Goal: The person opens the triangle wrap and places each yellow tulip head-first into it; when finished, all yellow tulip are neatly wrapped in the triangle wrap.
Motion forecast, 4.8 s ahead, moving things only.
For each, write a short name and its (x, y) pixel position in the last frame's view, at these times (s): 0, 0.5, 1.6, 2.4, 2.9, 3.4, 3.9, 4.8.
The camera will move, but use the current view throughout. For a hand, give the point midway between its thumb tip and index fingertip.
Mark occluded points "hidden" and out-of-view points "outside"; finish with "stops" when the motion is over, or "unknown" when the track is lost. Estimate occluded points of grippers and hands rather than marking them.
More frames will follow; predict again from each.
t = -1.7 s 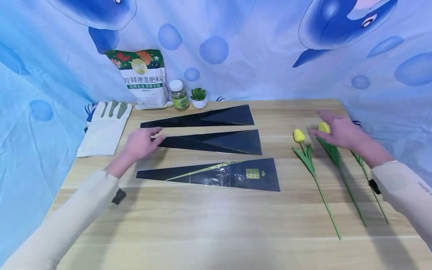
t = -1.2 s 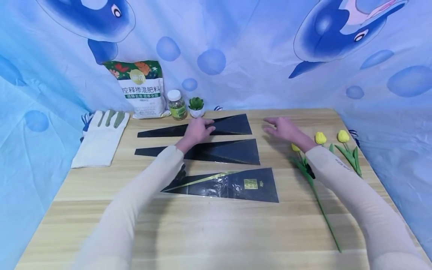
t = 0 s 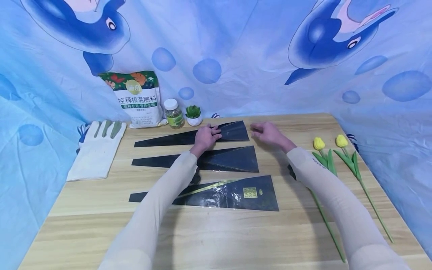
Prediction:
right hand: (248, 129) (247, 123) (246, 126) (246, 127) (243, 126) (245, 131) (244, 119) (242, 118)

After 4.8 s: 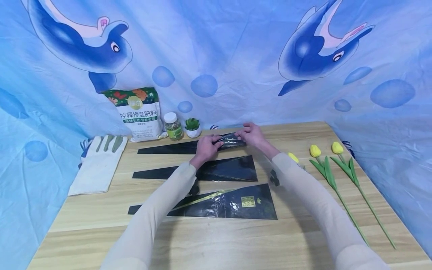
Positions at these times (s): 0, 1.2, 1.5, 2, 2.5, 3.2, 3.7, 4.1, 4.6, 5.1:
yellow tulip with green stem: (308, 199) (308, 199) (308, 199) (310, 198) (307, 194) (299, 138) (292, 124) (281, 125) (273, 129) (267, 131)
right hand: (238, 128) (310, 189) (307, 194) (306, 192) (301, 186) (301, 131) (297, 117) (286, 119) (277, 123) (275, 124)

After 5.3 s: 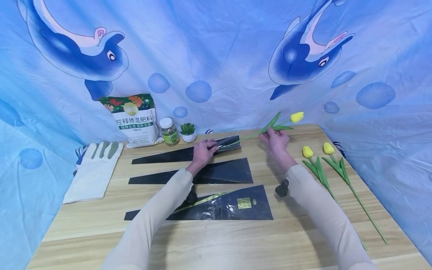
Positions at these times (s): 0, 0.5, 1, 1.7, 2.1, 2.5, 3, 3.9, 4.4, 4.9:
yellow tulip with green stem: (260, 133) (254, 135) (250, 137) (248, 138) (241, 141) (240, 141) (239, 140) (233, 143) (231, 144) (226, 146)
right hand: (267, 127) (261, 129) (260, 129) (263, 131) (255, 135) (255, 135) (258, 134) (254, 135) (252, 136) (246, 141)

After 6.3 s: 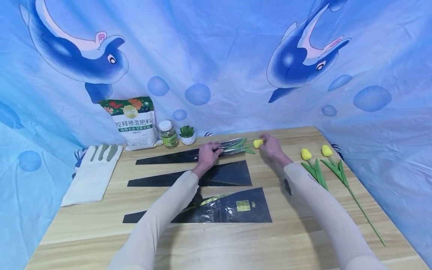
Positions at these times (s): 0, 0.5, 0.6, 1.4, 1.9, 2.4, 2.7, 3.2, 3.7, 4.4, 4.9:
yellow tulip with green stem: (223, 150) (218, 151) (216, 151) (205, 153) (201, 154) stops
left hand: (219, 147) (218, 147) (219, 147) (220, 147) (221, 146) (221, 146) (221, 145) (221, 146) (216, 160) (222, 173) (222, 174)
right hand: (259, 142) (252, 142) (250, 142) (243, 145) (239, 141) (238, 140) (240, 137) (245, 135) (255, 152) (252, 163) (252, 164)

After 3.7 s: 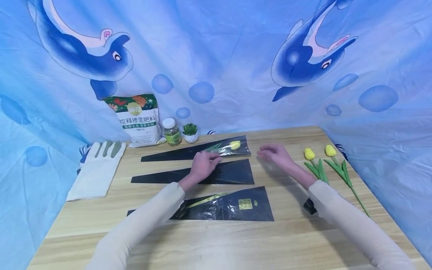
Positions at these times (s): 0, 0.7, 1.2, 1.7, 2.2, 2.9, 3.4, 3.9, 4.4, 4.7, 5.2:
left hand: (218, 158) (224, 172) (224, 172) (225, 171) (225, 171) (226, 170) (225, 167) (224, 164) (225, 165) (226, 165) (230, 167)
right hand: (258, 151) (255, 162) (255, 162) (254, 163) (253, 164) (251, 162) (250, 161) (253, 160) (253, 150) (247, 152) (248, 153)

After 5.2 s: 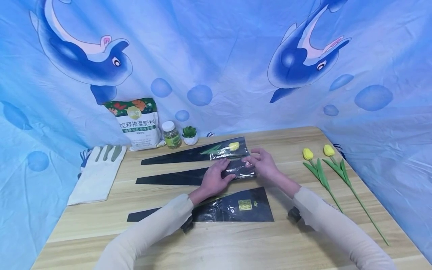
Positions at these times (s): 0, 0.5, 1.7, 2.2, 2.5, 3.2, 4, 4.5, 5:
yellow tulip with green stem: (329, 191) (329, 191) (329, 191) (329, 191) (329, 191) (324, 190) (311, 176) (304, 162) (301, 147)
right hand: (246, 154) (247, 152) (316, 161) unknown

